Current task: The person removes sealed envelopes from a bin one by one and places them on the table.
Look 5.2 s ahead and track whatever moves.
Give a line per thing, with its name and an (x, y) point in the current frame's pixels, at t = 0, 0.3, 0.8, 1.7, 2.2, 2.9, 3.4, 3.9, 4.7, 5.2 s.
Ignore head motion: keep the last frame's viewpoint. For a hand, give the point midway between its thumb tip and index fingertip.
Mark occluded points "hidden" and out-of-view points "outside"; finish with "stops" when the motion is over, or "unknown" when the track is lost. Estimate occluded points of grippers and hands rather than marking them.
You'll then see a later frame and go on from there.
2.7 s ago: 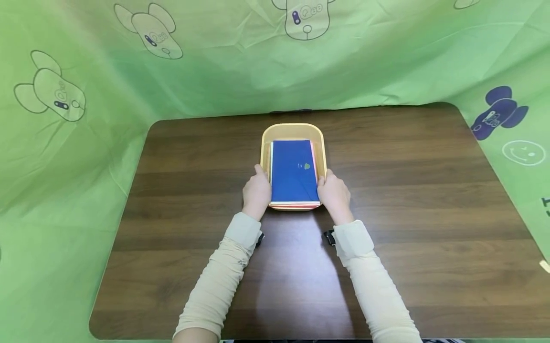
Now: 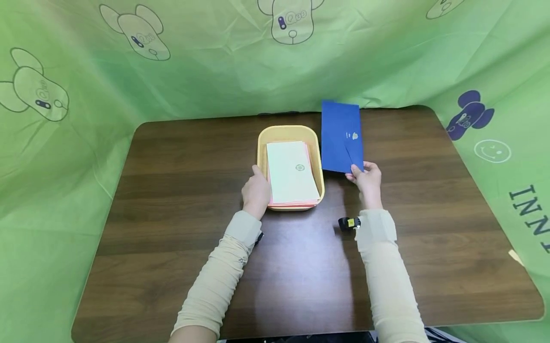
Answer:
pale green envelope: (291, 171) (291, 171) (291, 171) (291, 172) (293, 170) (314, 168) (363, 144) (380, 145) (375, 142) (373, 141)
right hand: (363, 164) (359, 168) (359, 163) (313, 192) (316, 193) (350, 176) (387, 165) (400, 163) (397, 163) (396, 161)

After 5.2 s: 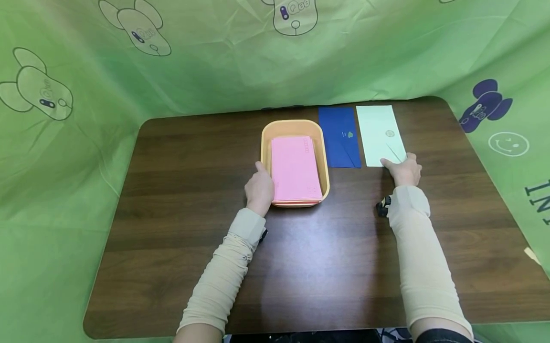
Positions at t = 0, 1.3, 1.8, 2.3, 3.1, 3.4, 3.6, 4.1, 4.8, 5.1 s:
pink envelope: (296, 168) (295, 172) (295, 169) (306, 164) (352, 193) (350, 209) (348, 214) (348, 214) (346, 216) (347, 219)
right hand: (405, 156) (314, 185) (319, 179) (328, 176) (382, 211) (382, 230) (378, 235) (378, 235) (377, 234) (367, 214)

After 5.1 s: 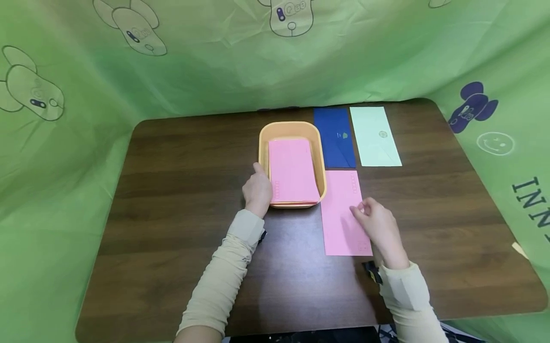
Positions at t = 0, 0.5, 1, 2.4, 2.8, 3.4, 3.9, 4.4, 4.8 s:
pink envelope: (293, 170) (293, 170) (297, 173) (368, 180) (390, 197) (396, 212) stops
right hand: (363, 212) (318, 183) (315, 192) (396, 202) (419, 220) (426, 235) (431, 235) stops

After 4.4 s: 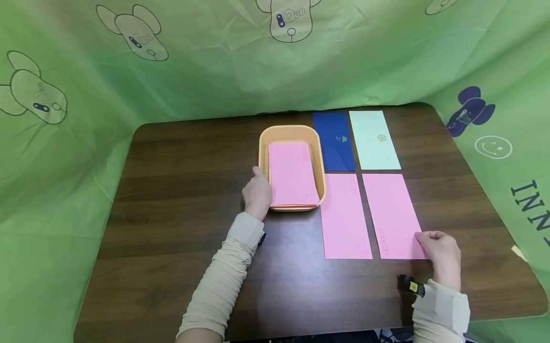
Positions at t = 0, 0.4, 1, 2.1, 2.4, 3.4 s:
right hand: (431, 238) (430, 237) (404, 205) (312, 198) (313, 197) (323, 190)

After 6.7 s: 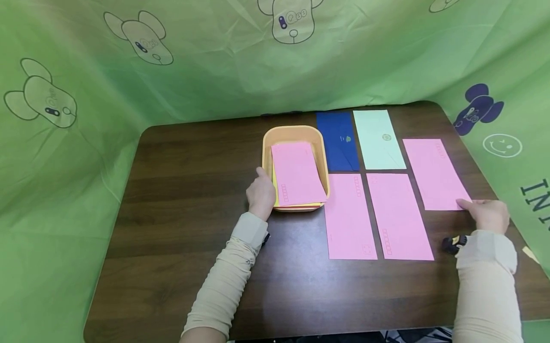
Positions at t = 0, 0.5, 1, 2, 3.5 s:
left hand: (269, 178) (269, 178) (269, 178) (269, 178) (291, 196)

